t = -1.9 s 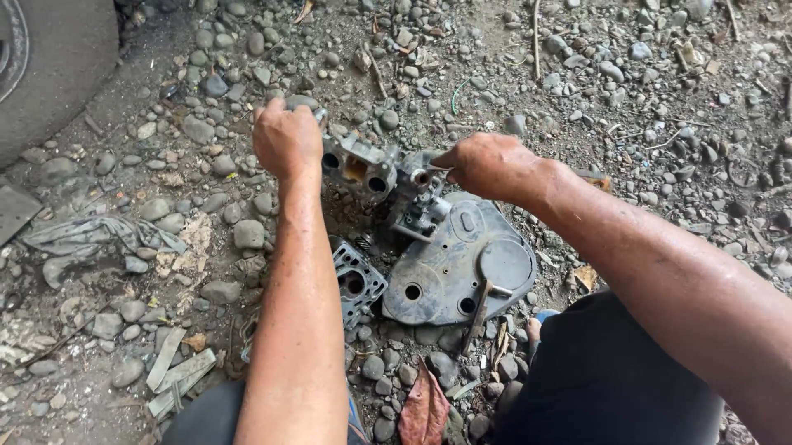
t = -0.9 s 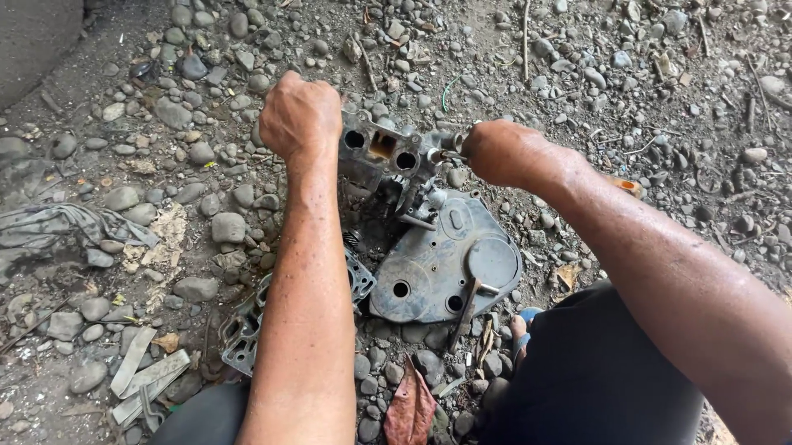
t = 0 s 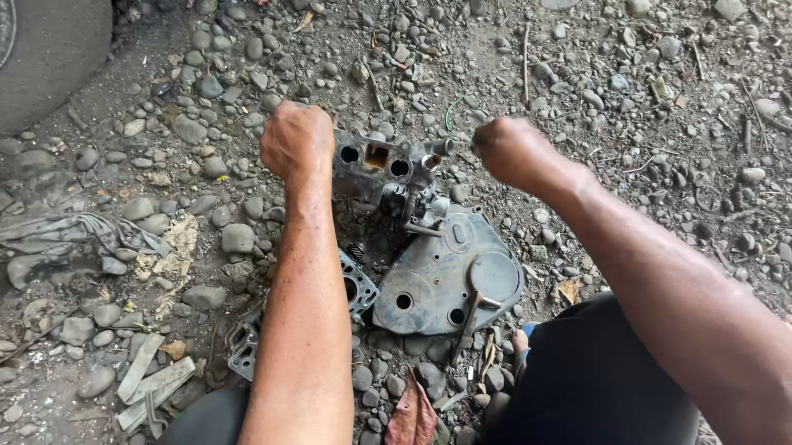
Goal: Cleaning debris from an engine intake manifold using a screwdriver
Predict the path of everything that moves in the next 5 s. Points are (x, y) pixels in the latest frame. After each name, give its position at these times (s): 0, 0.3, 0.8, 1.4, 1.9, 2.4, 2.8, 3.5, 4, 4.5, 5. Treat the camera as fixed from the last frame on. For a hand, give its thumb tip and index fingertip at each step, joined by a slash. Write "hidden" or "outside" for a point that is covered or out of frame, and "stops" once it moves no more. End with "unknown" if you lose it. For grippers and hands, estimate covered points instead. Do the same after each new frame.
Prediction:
grey metal intake manifold with carburetor: (386, 176) (388, 176) (386, 183) (373, 191) (387, 186) (391, 185) (391, 185) (390, 183) (395, 173) (383, 177) (398, 175)
screwdriver with black and orange handle: hidden hidden hidden (602, 183) (543, 170) (584, 155) (572, 147) (592, 168) (585, 174) (580, 180) (584, 190)
left hand: (305, 118)/(310, 120) (312, 118)/(312, 120) (310, 118)/(311, 114) (284, 133)/(280, 116) (310, 120)/(310, 116) (322, 106)/(314, 93) (326, 103)/(318, 94) (319, 116)/(316, 112) (322, 107)/(317, 107) (301, 112)/(295, 115) (325, 104)/(325, 114)
right hand: (476, 154)/(466, 154) (459, 177)/(453, 166) (468, 164)/(442, 154) (464, 184)/(461, 186) (452, 183)/(458, 192) (489, 169)/(498, 180) (489, 164)/(489, 175) (475, 180)/(484, 181) (496, 152)/(493, 158) (472, 158)/(475, 176) (485, 168)/(478, 180)

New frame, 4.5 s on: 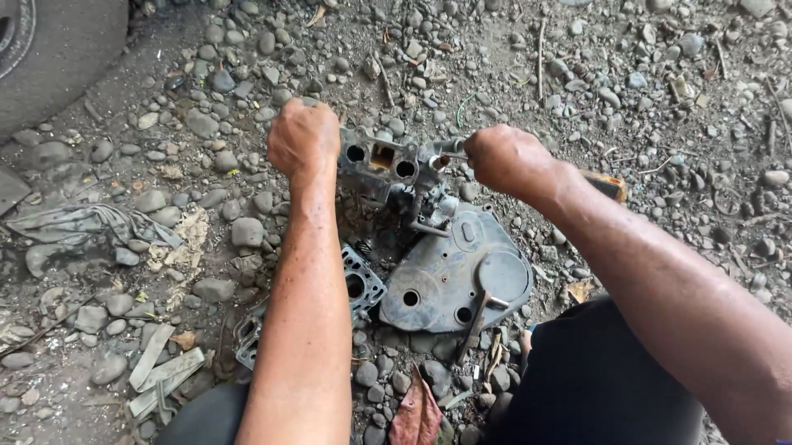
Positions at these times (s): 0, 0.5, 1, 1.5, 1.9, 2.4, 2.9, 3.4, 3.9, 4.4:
grey metal intake manifold with carburetor: (391, 174) (406, 173) (410, 172) (411, 173) (403, 182) (397, 161) (370, 185) (362, 191) (360, 181) (364, 174)
screwdriver with black and orange handle: (592, 182) (596, 193) (576, 153) (550, 163) (542, 180) (540, 142) (575, 170) (530, 184) (534, 185) (454, 161)
left hand: (310, 108)/(305, 110) (335, 99)/(334, 110) (338, 100)/(329, 101) (344, 99)/(337, 92) (334, 105)/(334, 101) (323, 92)/(321, 108) (290, 136)/(284, 122) (276, 145)/(276, 139) (274, 139)/(276, 134) (278, 121)/(263, 120)
right hand: (482, 157)/(484, 176) (495, 167)/(487, 179) (486, 160)/(479, 160) (479, 167)/(481, 168) (472, 174)/(472, 175) (478, 154)/(477, 157) (470, 175)/(475, 182) (446, 185)/(442, 193) (452, 187)/(454, 190) (475, 169)/(467, 173)

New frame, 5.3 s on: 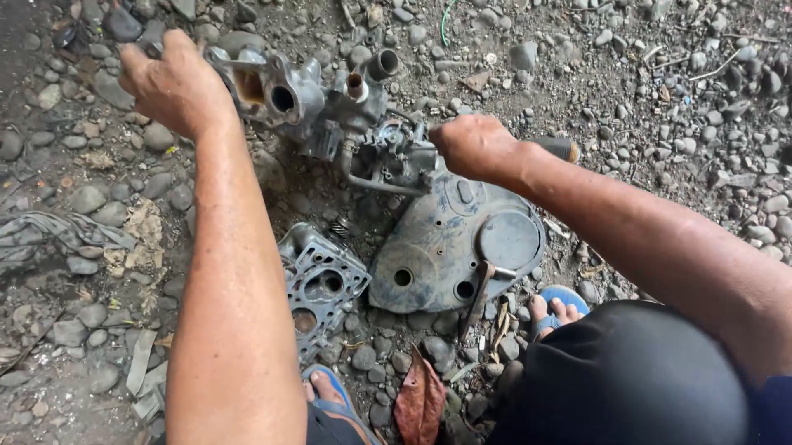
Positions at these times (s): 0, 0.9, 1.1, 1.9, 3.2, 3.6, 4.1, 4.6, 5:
grey metal intake manifold with carburetor: (324, 114) (328, 105) (324, 116) (318, 129) (322, 130) (322, 133) (321, 129) (330, 132) (328, 128)
screwdriver with black and orange handle: (540, 148) hidden hidden hidden (495, 234) stops
left hand: (169, 45)/(145, 40) (237, 21)/outside (234, 42)/(248, 63) (217, 58)/(228, 61) (222, 64)/(224, 50) (209, 47)/(206, 44) (219, 59)/(225, 48) (220, 58)/(232, 63) (218, 53)/(226, 60)
right hand: (453, 138)/(451, 152) (454, 128)/(476, 130) (486, 110)/(487, 133) (389, 159)/(375, 142) (372, 167)/(387, 142) (372, 160)/(389, 152) (378, 139)/(395, 130) (401, 124)/(405, 110) (426, 151)/(442, 136)

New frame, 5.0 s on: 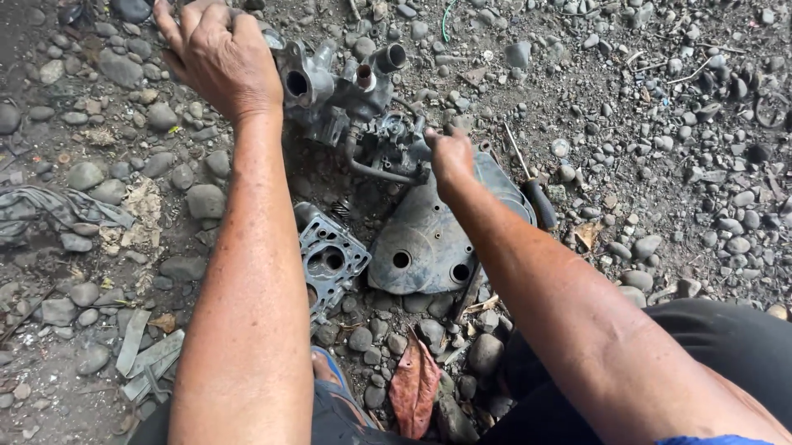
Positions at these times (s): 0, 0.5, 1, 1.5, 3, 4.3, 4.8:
grey metal intake manifold with carburetor: (339, 104) (344, 101) (341, 97) (337, 110) (341, 119) (315, 137) (364, 97)
left hand: (242, 24)/(248, 32) (249, 23)/(253, 25) (240, 19)/(250, 24) (240, 29)/(245, 17) (245, 42)/(251, 38) unknown
right hand: (428, 134)/(443, 123) (428, 141)/(426, 126) (450, 143)/(452, 145) (380, 140)/(394, 143) (389, 139)/(400, 118) (408, 137)/(416, 152) (467, 50)/(487, 56)

